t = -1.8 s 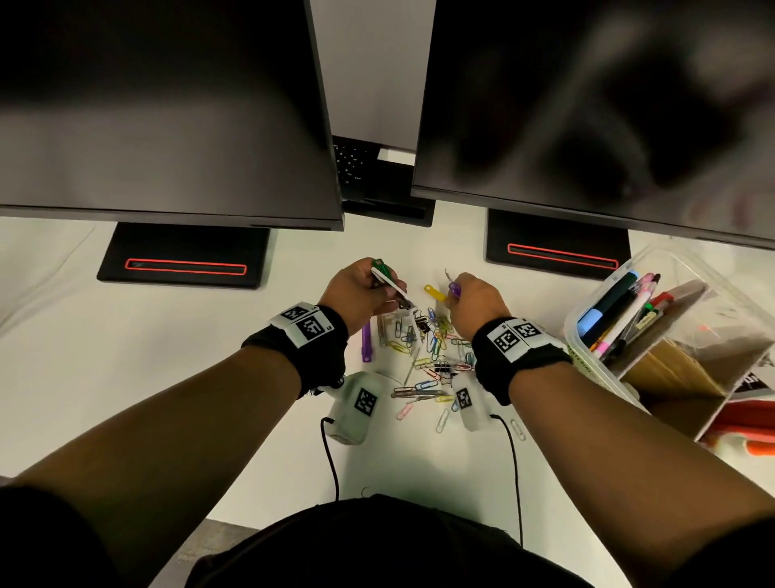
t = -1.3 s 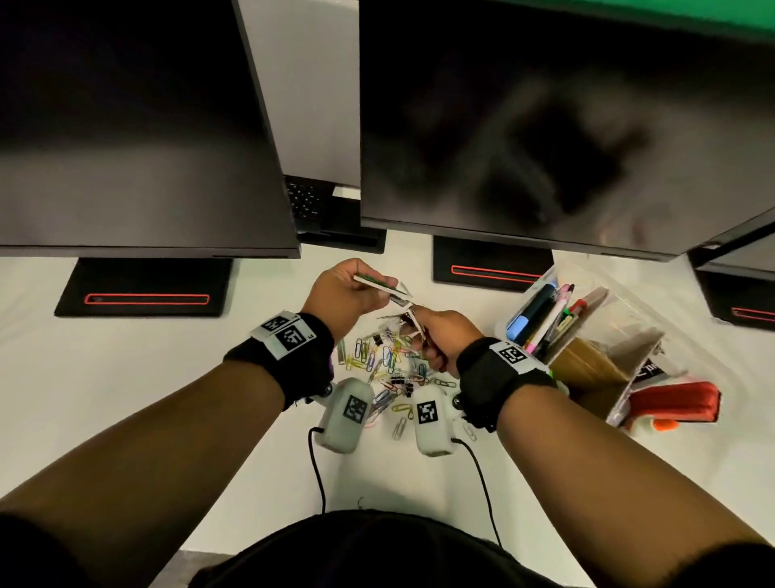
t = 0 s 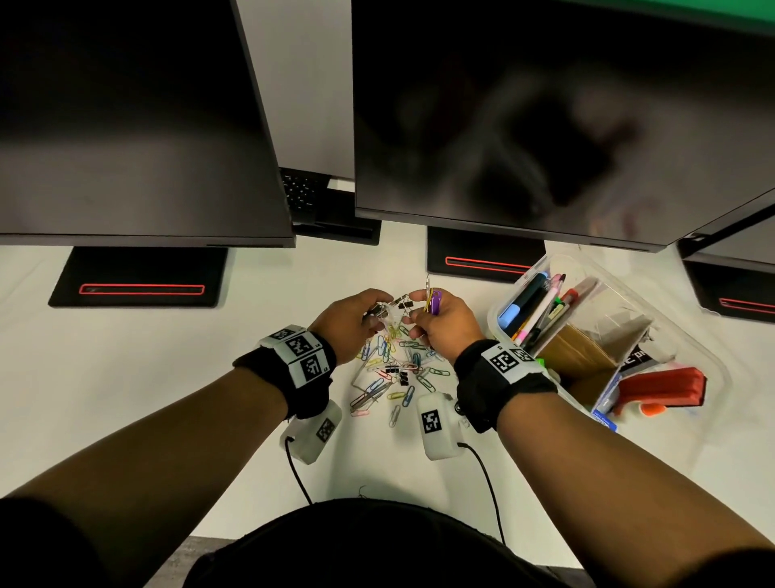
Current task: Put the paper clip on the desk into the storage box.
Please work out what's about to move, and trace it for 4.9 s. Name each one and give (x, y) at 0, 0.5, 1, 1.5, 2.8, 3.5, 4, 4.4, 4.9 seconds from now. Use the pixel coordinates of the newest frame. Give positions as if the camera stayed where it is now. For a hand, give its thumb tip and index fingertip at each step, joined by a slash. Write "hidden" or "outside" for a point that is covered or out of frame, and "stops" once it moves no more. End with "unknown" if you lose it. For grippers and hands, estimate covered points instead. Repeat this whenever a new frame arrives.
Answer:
bunch of green and white long clips: (380, 309) (383, 296) (386, 292) (370, 301) (346, 314) (359, 307) (389, 294) (486, 258) (625, 294)
bunch of purple and yellow long clips: (434, 301) (427, 309) (419, 318) (432, 325) (388, 354) (416, 338) (428, 306) (520, 274) (655, 300)
left hand: (370, 314)/(392, 300) (374, 303)/(398, 283) (382, 305)/(398, 273) (352, 308)/(368, 281) (327, 325)/(350, 299) (349, 321)/(369, 296) (385, 311)/(397, 284) (484, 281)/(503, 250) (607, 314)/(629, 286)
right hand: (417, 314)/(409, 298) (408, 320)/(403, 319) (409, 320)/(411, 326) (423, 336)/(436, 349) (394, 361)/(376, 349) (408, 353)/(419, 357) (401, 303)/(416, 318) (492, 269)/(494, 264) (622, 304)/(618, 302)

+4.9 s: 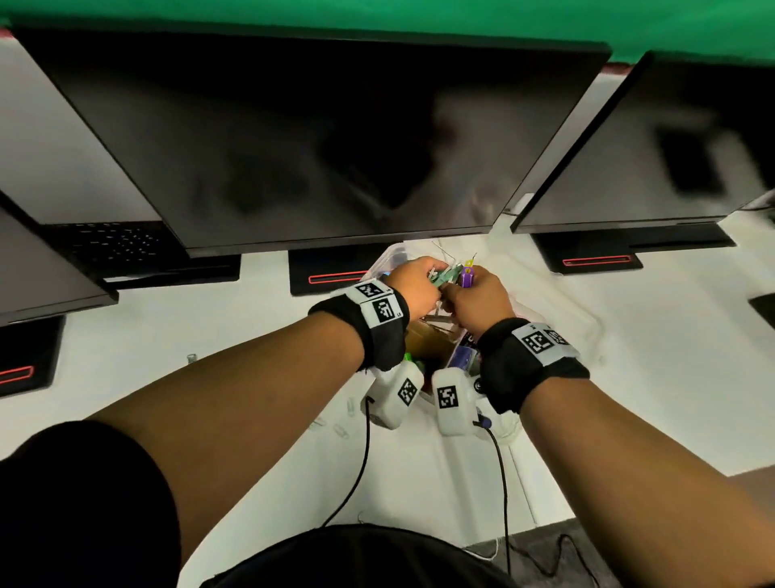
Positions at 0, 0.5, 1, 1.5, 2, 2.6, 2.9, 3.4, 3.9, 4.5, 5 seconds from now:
long purple clip: hidden hidden hidden hidden (183, 397) (201, 384) (210, 378) (224, 368) hidden hidden (187, 333)
bunch of long silver clips: (246, 432) (246, 432) (246, 432) (246, 432) (246, 432) (246, 432) (246, 432) (246, 432) (246, 432) (245, 427) (265, 402)
left hand: (431, 298)/(449, 269) (432, 313)/(440, 280) (399, 309)/(421, 306) (234, 352)/(244, 347) (186, 385)/(172, 375) (201, 374)/(189, 370) (206, 392)/(201, 380) (212, 374)/(223, 362) (224, 413)/(246, 399) (198, 375)/(211, 372) (173, 344)/(188, 354)
right hand: (442, 287)/(442, 285) (454, 302)/(444, 286) (445, 295)/(432, 279) (289, 336)/(276, 344) (289, 374)/(283, 364) (245, 403)/(251, 398) (249, 413)/(257, 408) (347, 385)/(335, 376) (354, 400)/(350, 397) (237, 436)/(242, 419) (263, 404)/(269, 408)

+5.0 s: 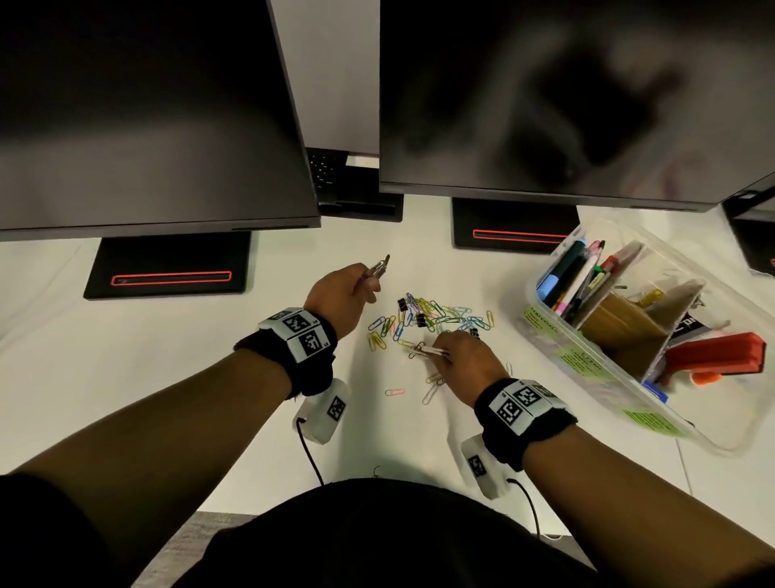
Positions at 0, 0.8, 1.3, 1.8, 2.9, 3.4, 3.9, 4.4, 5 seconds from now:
long purple clip: (379, 268) (673, 204) (679, 258) hidden hidden hidden hidden hidden hidden
bunch of long silver clips: (429, 349) (662, 287) (641, 306) hidden hidden hidden hidden hidden hidden
black binder clip: (402, 304) (402, 304) (402, 304) (402, 304) (402, 304) (411, 309) (420, 317) (416, 320) (401, 314)
black binder clip: (473, 332) (473, 332) (473, 332) (473, 332) (473, 332) (465, 330) (448, 351) (468, 326) (441, 324)
left hand: (366, 276)/(377, 289) (660, 220)/(701, 227) (675, 279)/(679, 273) (619, 254)/(635, 254) (395, 394)/(391, 326) (410, 308)/(416, 298) (412, 308)/(423, 307) (408, 313)/(412, 313) (388, 315)/(395, 316)
right hand: (434, 351)/(435, 356) (669, 285)/(662, 303) (677, 286)/(665, 288) (670, 283)/(671, 286) (469, 396)/(483, 331) (468, 333)/(460, 323) (444, 358)/(437, 343) (460, 324)/(461, 327) (443, 324)/(428, 315)

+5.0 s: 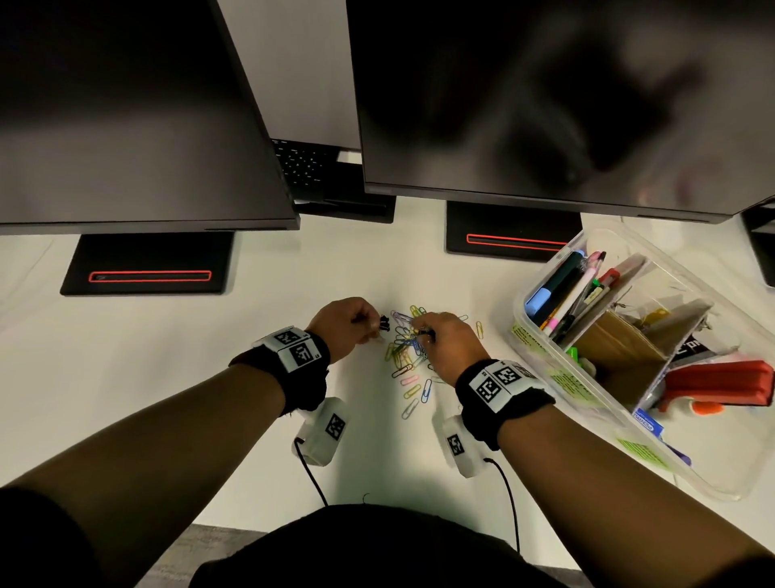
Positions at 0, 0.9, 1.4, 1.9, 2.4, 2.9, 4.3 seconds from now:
black binder clip: (427, 333) (653, 299) hidden hidden hidden hidden hidden
bunch of coloured paper clips: (411, 355) (411, 355) (411, 355) (411, 355) (428, 330) (413, 344) (660, 286)
left hand: (370, 323)/(375, 326) (646, 288)/(659, 299) (507, 267)/(518, 262) (396, 430)/(401, 315) (426, 359)/(410, 297) (415, 378)/(414, 309) (666, 295)/(659, 280)
right hand: (427, 334)/(413, 323) (675, 296)/(661, 301) (565, 300)/(566, 297) (463, 443)/(491, 358) (430, 361)/(449, 319) (412, 373)/(419, 312) (669, 305)/(669, 299)

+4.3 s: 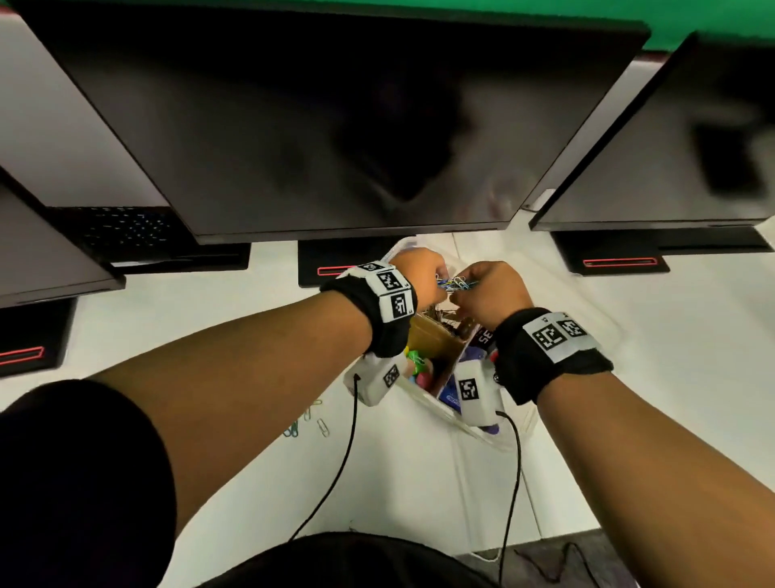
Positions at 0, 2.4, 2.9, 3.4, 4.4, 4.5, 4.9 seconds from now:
small bunch of coloured paper clips: (303, 421) (303, 421) (309, 385) (319, 392) (273, 385) (267, 382) (249, 384)
left hand: (448, 290)/(447, 279) (286, 433)/(271, 359) (330, 419)/(295, 338) (308, 395)/(323, 377) (259, 381)/(265, 374) (258, 383)/(261, 374) (239, 386)/(243, 378)
right hand: (453, 298)/(449, 293) (428, 366)/(419, 371) (424, 376)/(413, 383) (451, 327)/(453, 332) (320, 408)/(314, 384) (316, 433)/(324, 386) (287, 394)/(294, 358)

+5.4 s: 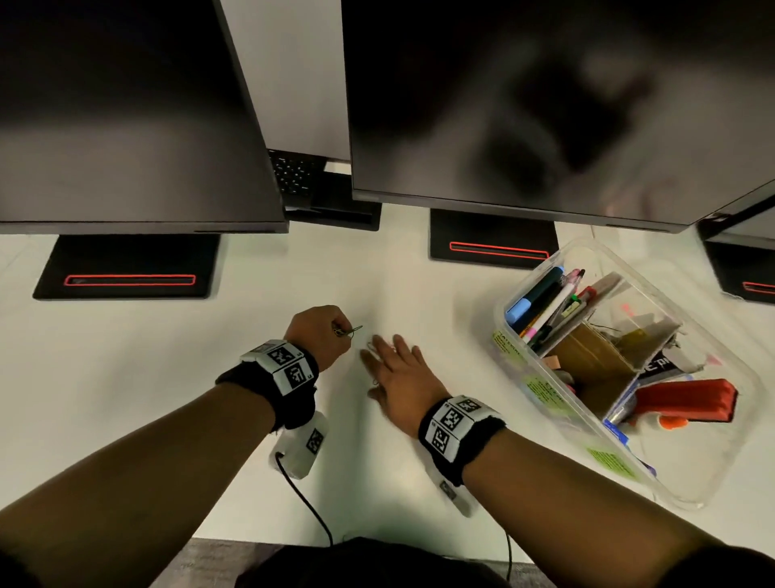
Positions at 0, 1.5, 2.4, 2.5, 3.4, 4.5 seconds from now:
small bunch of coloured paper clips: (348, 331) (645, 314) hidden hidden hidden hidden
few loose paper clips: hidden hidden (490, 408) (490, 408) (407, 372) hidden
left hand: (346, 333)/(348, 329) (640, 307)/(635, 300) (515, 271)/(524, 268) (462, 294)/(466, 283) (399, 375)/(405, 349) (403, 383)/(403, 376)
right hand: (373, 387)/(365, 344) (654, 329)/(652, 330) (566, 301)/(563, 313) (500, 322)/(487, 321) (411, 378)/(414, 359) (415, 380)/(415, 382)

